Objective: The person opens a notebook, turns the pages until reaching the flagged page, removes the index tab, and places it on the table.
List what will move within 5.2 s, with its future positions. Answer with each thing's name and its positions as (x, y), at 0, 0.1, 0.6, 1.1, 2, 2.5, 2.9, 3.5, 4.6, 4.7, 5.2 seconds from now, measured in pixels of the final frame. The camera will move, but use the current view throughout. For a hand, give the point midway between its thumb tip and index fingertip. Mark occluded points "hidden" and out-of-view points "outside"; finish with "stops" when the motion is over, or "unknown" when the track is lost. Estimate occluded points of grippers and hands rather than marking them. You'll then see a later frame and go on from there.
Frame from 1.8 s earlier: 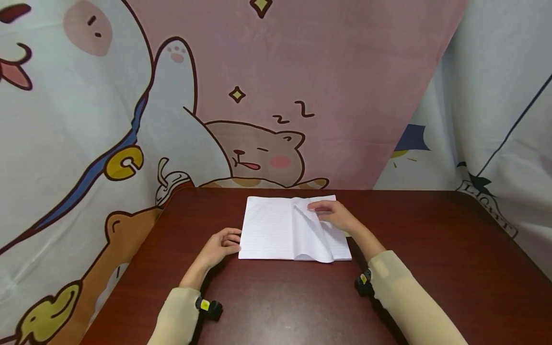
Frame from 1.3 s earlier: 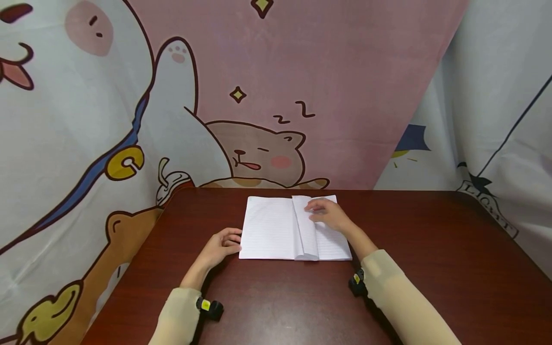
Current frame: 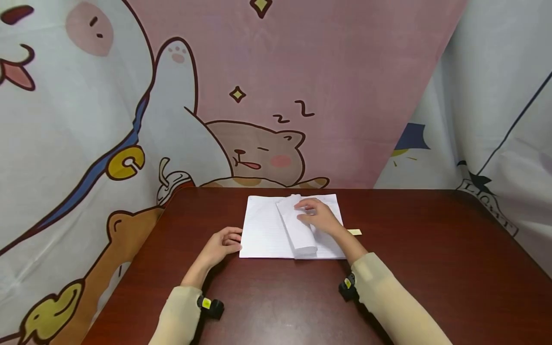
right hand: (303, 213) (302, 213) (290, 215) (281, 216) (279, 221) (281, 226) (287, 217) (312, 206) (340, 205) stops

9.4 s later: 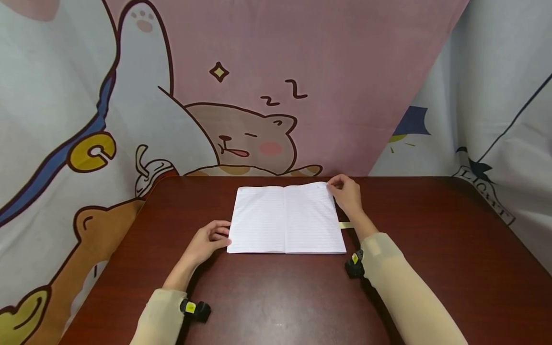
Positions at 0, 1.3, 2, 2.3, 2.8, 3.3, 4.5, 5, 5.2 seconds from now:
right hand: (335, 185) (325, 195) (321, 199) (320, 202) (316, 204) (317, 206) (305, 211) (300, 209) (298, 209)

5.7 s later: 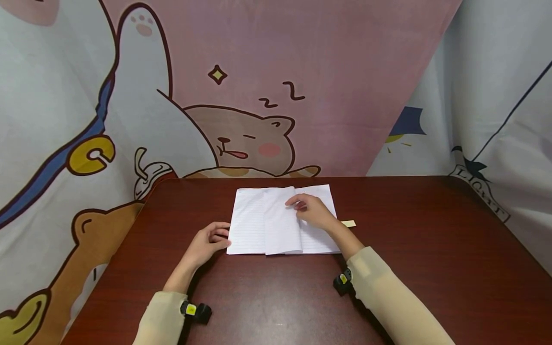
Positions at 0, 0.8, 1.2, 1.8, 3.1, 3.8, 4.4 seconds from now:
right hand: (299, 210) (292, 208) (289, 210) (282, 218) (293, 204) (306, 197) (316, 193)

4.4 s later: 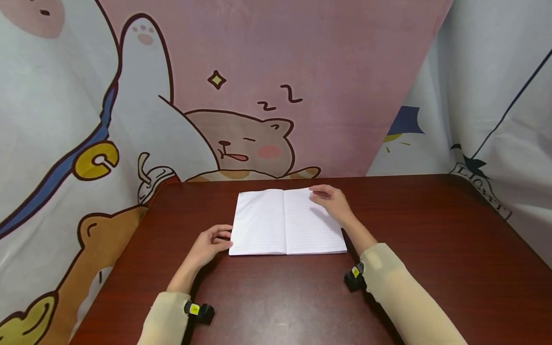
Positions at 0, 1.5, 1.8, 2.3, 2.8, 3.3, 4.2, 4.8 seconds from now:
right hand: (317, 193) (334, 192) stops

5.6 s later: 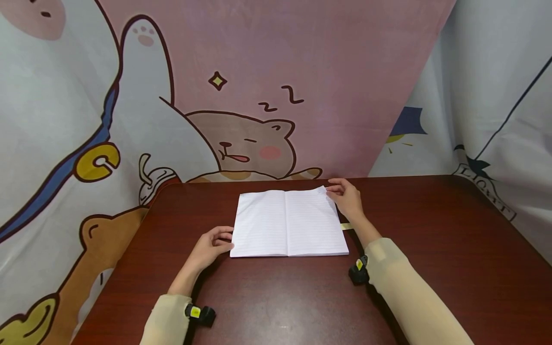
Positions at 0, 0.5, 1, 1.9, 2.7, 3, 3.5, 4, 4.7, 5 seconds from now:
right hand: (334, 187) (329, 190) (326, 195) (322, 197) (319, 203) (316, 205) (311, 205) (307, 207) (302, 207) (298, 209)

